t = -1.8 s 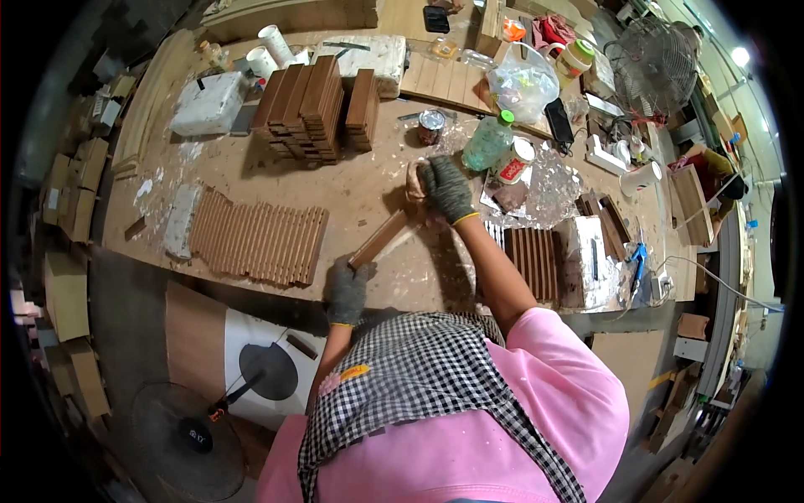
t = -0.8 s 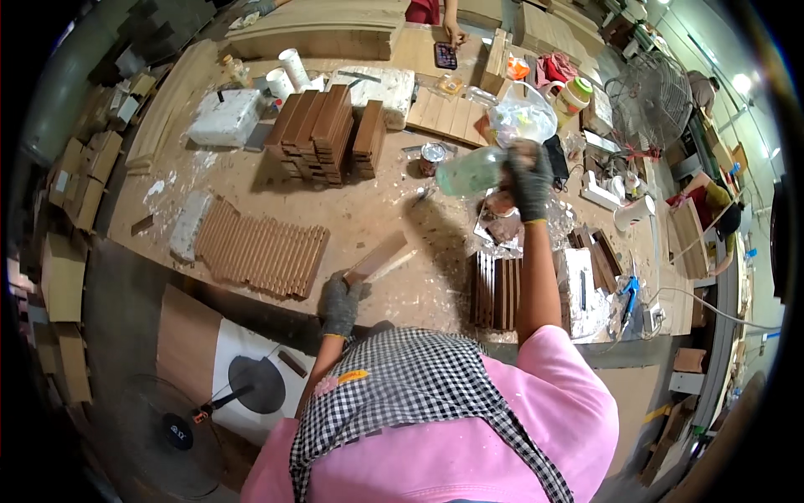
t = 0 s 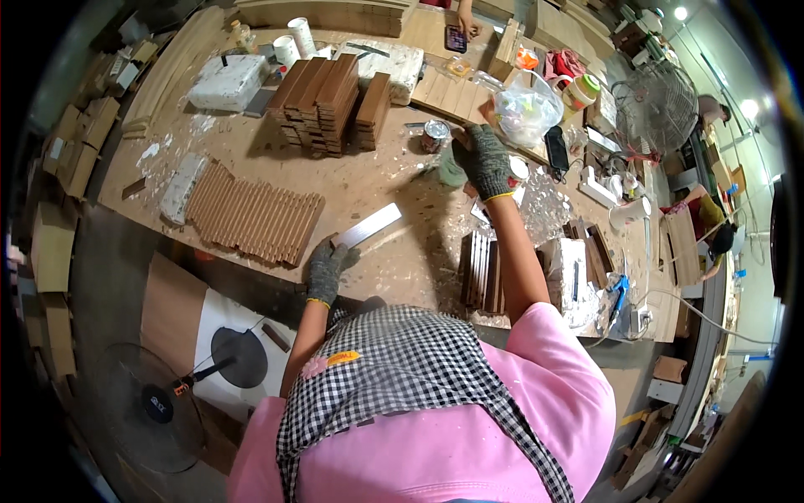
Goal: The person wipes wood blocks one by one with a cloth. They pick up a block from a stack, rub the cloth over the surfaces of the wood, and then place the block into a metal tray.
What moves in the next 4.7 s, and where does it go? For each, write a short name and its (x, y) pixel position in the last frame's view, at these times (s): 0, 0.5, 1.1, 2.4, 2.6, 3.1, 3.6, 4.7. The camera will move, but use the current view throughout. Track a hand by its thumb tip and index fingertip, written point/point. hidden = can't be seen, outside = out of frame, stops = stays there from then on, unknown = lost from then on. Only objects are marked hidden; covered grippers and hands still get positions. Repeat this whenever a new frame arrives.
brown wood block: (368, 226) (339, 239) (350, 240) (374, 212) (365, 227) (371, 233) (386, 228) (367, 241)
stained beige cloth: (462, 138) (345, 237) (356, 235) (347, 236) (385, 205) (409, 225) (360, 243) (374, 228)
left hand: (343, 247)/(340, 236) (345, 249)/(338, 238) (351, 249)/(346, 240) (342, 241)/(342, 235) (338, 237)/(343, 232) (351, 243)/(351, 232) (349, 248)/(349, 238) (367, 254)/(349, 233)
right hand: (463, 139)/(471, 132) (362, 234)/(350, 222) (353, 224)/(357, 217) (358, 246)/(351, 221) (383, 219)/(379, 202) (407, 232)/(404, 208) (367, 274)/(354, 252) (375, 228)/(374, 219)

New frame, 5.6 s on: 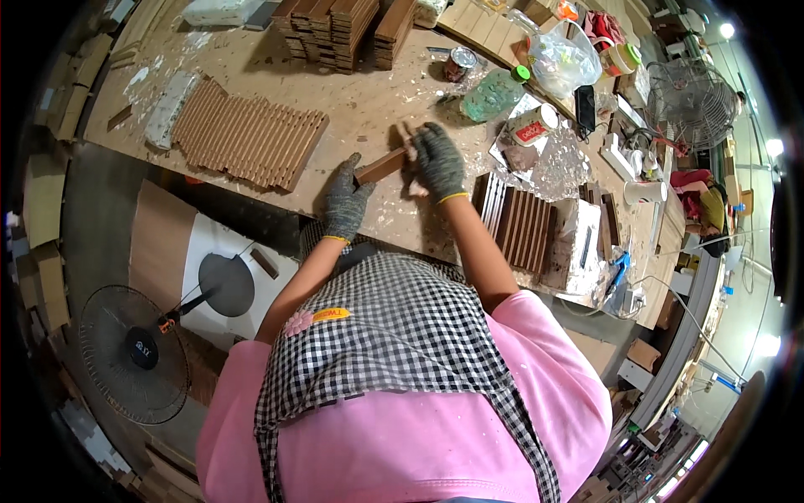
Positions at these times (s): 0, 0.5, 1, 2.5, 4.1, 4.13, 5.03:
brown wood block: (382, 166) (379, 167) (388, 160) (416, 115) hidden hidden hidden
stained beige cloth: (410, 157) (373, 142) (425, 179) (430, 185) (552, 234) (550, 236) (485, 192)
brown wood block: hidden hidden hidden (490, 202) (485, 210) (486, 211) (440, 185)
left hand: (371, 185)/(354, 157) (354, 169)/(365, 167) (375, 182)/(361, 164) (416, 84)/(421, 87) (466, 229)/(474, 216) (466, 228)/(473, 215) (423, 172)/(431, 163)
right hand: (413, 150)/(413, 136) (385, 176)/(385, 148) (434, 174)/(436, 155) (417, 168)/(425, 165) (566, 236)/(572, 229) (562, 237)/(567, 230) (478, 204)/(502, 189)

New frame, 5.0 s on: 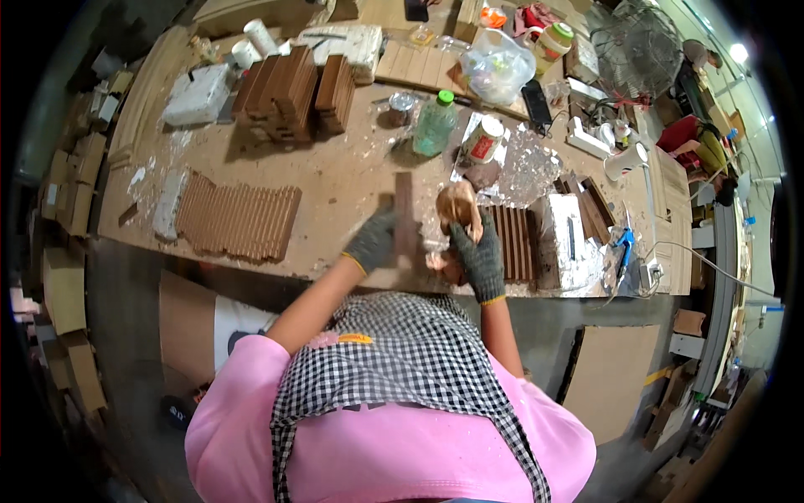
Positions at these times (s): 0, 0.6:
stained beige cloth: (455, 216) (337, 204)
brown wood block: (403, 220) (345, 239)
left hand: (398, 213)/(405, 204) (356, 252)/(353, 227)
right hand: (449, 229)/(472, 208) (354, 216)/(344, 200)

